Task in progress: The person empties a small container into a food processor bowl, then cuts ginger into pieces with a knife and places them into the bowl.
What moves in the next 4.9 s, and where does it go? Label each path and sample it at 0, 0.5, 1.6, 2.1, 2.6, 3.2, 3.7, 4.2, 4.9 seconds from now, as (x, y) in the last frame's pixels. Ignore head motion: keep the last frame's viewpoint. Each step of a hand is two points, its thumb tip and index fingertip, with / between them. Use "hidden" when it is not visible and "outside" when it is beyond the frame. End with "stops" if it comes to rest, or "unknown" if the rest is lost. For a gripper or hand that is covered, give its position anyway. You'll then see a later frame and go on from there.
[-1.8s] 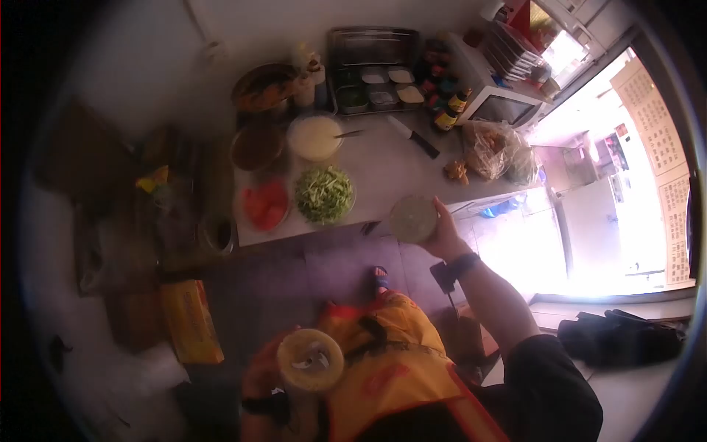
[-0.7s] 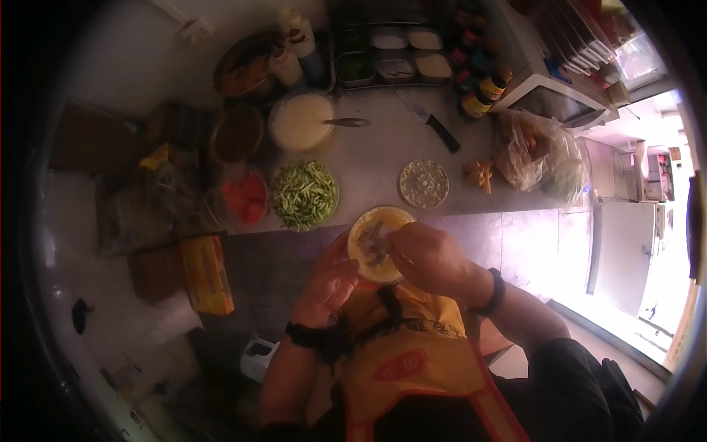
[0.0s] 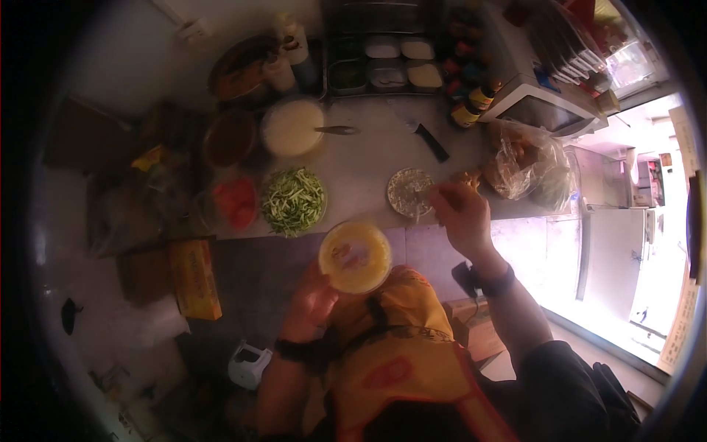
clear plastic chopper bowl: (355, 257) (297, 290) (182, 262) (184, 220) (189, 204) (190, 202) (188, 203) (191, 208) (188, 200)
left hand: (330, 275)/(337, 247) (275, 312)/(285, 287) (171, 276)/(175, 263) (177, 228)/(185, 213) (185, 217)/(189, 199) (186, 218)/(185, 195) (185, 219)/(183, 197) (183, 224)/(186, 202) (187, 216)/(184, 196)
right hand: (435, 196)/(435, 192) (417, 201)/(419, 198) (216, 287)/(201, 265) (204, 223)/(193, 211) (206, 222)/(197, 203) (210, 222)/(202, 208) (207, 219)/(197, 203) (203, 214)/(191, 199) (207, 212)/(196, 199)

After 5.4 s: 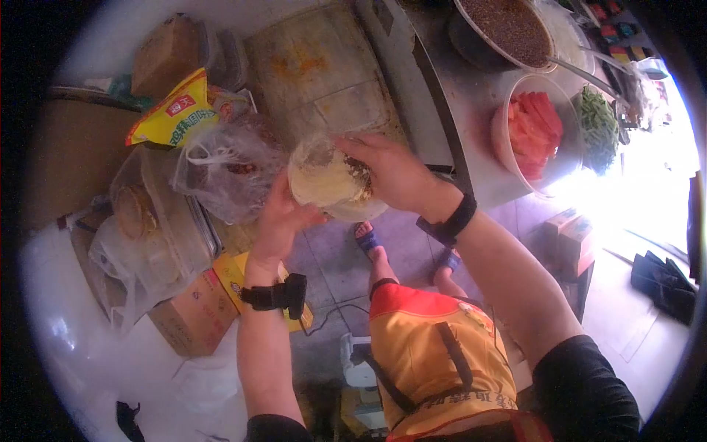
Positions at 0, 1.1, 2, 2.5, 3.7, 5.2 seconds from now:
clear plastic chopper bowl: (323, 171) (321, 169) (307, 161) (314, 166) (314, 163) (315, 155)
left hand: (321, 210)/(302, 158) (322, 200)/(297, 155) (318, 193)/(288, 158) (321, 203)/(295, 155) stops
right hand: (359, 177)/(335, 141) (366, 172)/(339, 142) (367, 161)/(338, 140) (359, 176)/(326, 139) (370, 170)/(334, 139) (367, 172)/(335, 155)

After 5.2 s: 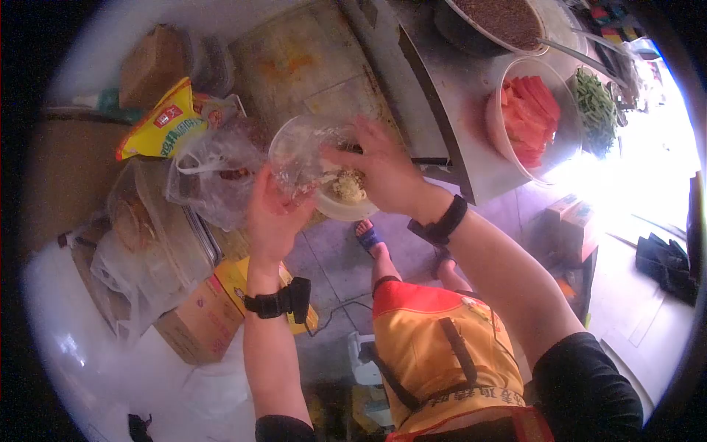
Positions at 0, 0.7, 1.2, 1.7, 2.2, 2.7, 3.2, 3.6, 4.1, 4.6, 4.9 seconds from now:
clear plastic chopper bowl: (304, 156) (294, 151) (258, 179) (231, 219) (232, 305) (643, 270) (629, 111) (607, 82) stops
round clear chopper lid: hidden hidden hidden hidden hidden (617, 105) (617, 105) (615, 96) (588, 37) stops
chopper blade with white shaft: hidden hidden hidden hidden hidden (621, 106) (621, 106) (622, 98) (596, 34) stops
knobby piece of ginger: hidden hidden hidden hidden hidden (627, 96) (627, 96) (627, 96) (627, 96) (625, 103) (615, 104)
left hand: (314, 199)/(284, 156) (306, 192)/(270, 158) (270, 218)/(252, 193) (245, 260)/(229, 231) (229, 349)/(226, 314) (636, 309)/(630, 275) (630, 134)/(625, 131) (611, 105)/(605, 103) (621, 112)/(612, 111) (631, 105)/(628, 89) (624, 105)/(617, 94)
right hand: (358, 170)/(324, 154) (365, 188)/(337, 178) (348, 191)/(349, 183) (333, 191)/(337, 180) (335, 185)/(327, 179) (617, 258)/(606, 248) (634, 129)/(629, 129) (623, 108)/(617, 111) (620, 74)/(613, 76) (635, 106)/(632, 98) (615, 63)/(611, 55)

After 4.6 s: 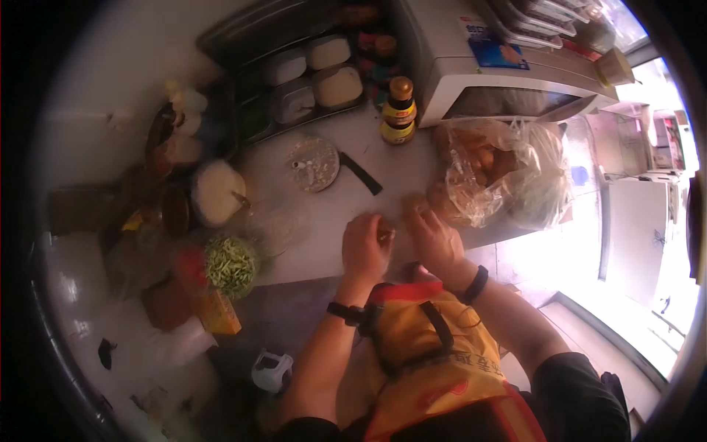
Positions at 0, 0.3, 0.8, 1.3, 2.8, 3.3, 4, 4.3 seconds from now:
chopper blade with white shaft: (300, 166) (300, 166) (300, 166) (300, 158) (275, 227) stops
black-handled kitchen knife: (347, 161) (345, 159) (391, 225) (382, 208) (385, 215) (385, 214) (369, 242) (355, 227)
knobby piece of ginger: (383, 232) (345, 239) (345, 235) (344, 240) (344, 240) (344, 240) (349, 234) (350, 234)
left hand: (392, 235)/(385, 214) (343, 242)/(328, 232) (349, 246)/(346, 235) (298, 169)/(293, 162) (273, 228)/(267, 223) (319, 250)/(313, 240) (354, 246)/(345, 231) (354, 247)/(346, 232)
right hand: (416, 232)/(414, 220) (362, 181)/(363, 169) (404, 250)/(410, 236) (388, 239)/(396, 223) (392, 241)/(396, 226) (397, 243)/(400, 223) (385, 260)/(387, 252) (375, 251)/(378, 243)

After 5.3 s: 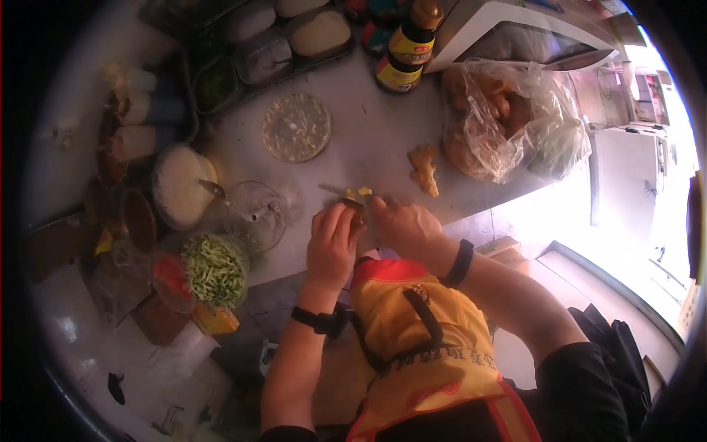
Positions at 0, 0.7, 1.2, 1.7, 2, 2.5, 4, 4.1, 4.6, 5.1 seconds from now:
black-handled kitchen knife: (352, 198) (369, 209) (352, 198) (346, 200) (355, 192) (369, 216) (356, 215) (351, 213) (347, 212) (355, 219)
knobby piece of ginger: (353, 210) (353, 213) (351, 215) (352, 217) (351, 214) (347, 217) (342, 221) (340, 222) (342, 223) (336, 225)
left hand: (363, 228)/(353, 210) (364, 221)/(349, 207) (363, 223)/(346, 208) (361, 220)/(345, 205) (355, 223)/(346, 209) (359, 216)/(342, 210) (354, 221)/(335, 213) (354, 222)/(336, 213) (352, 222)/(337, 213) (344, 224)/(334, 217)
right hand: (386, 223)/(385, 212) (395, 226)/(394, 213) (383, 227)/(385, 214) (378, 226)/(376, 212) (392, 225)/(390, 211) (398, 244)/(401, 229) (382, 243)/(384, 231) (383, 242)/(384, 231) (378, 239)/(380, 226) (390, 244)/(390, 229)

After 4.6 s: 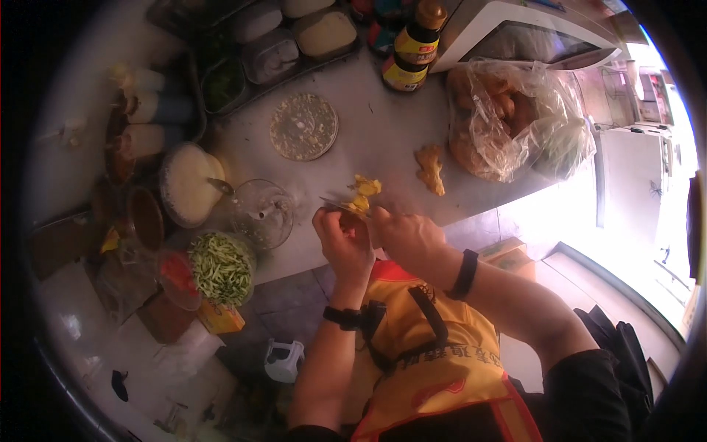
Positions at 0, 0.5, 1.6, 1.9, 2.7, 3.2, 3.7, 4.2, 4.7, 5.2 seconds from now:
black-handled kitchen knife: (353, 210) (361, 218) (354, 198) (363, 207) (360, 211) (361, 207) (360, 214) (341, 209) (360, 214) (337, 209)
knobby piece of ginger: (349, 221) (343, 223) (343, 215) (343, 215) (344, 218) (342, 214) (341, 217) (339, 219) (339, 218) (335, 223)
left hand: (359, 220)/(344, 211) (351, 222)/(341, 215) (351, 222)/(334, 216) (349, 216)/(336, 214) (350, 218)/(336, 215) (349, 216)/(336, 212) (348, 218)/(336, 215) (347, 219)/(337, 213) (342, 220)/(334, 216) (339, 221)/(330, 215)
right hand: (385, 237)/(387, 224) (396, 243)/(397, 227) (383, 227)/(383, 214) (395, 239)/(395, 226) (389, 245)/(389, 228) (382, 242)/(382, 225) (390, 243)/(391, 226) (368, 237)/(367, 220) (386, 244)/(387, 228) (366, 237)/(367, 219)

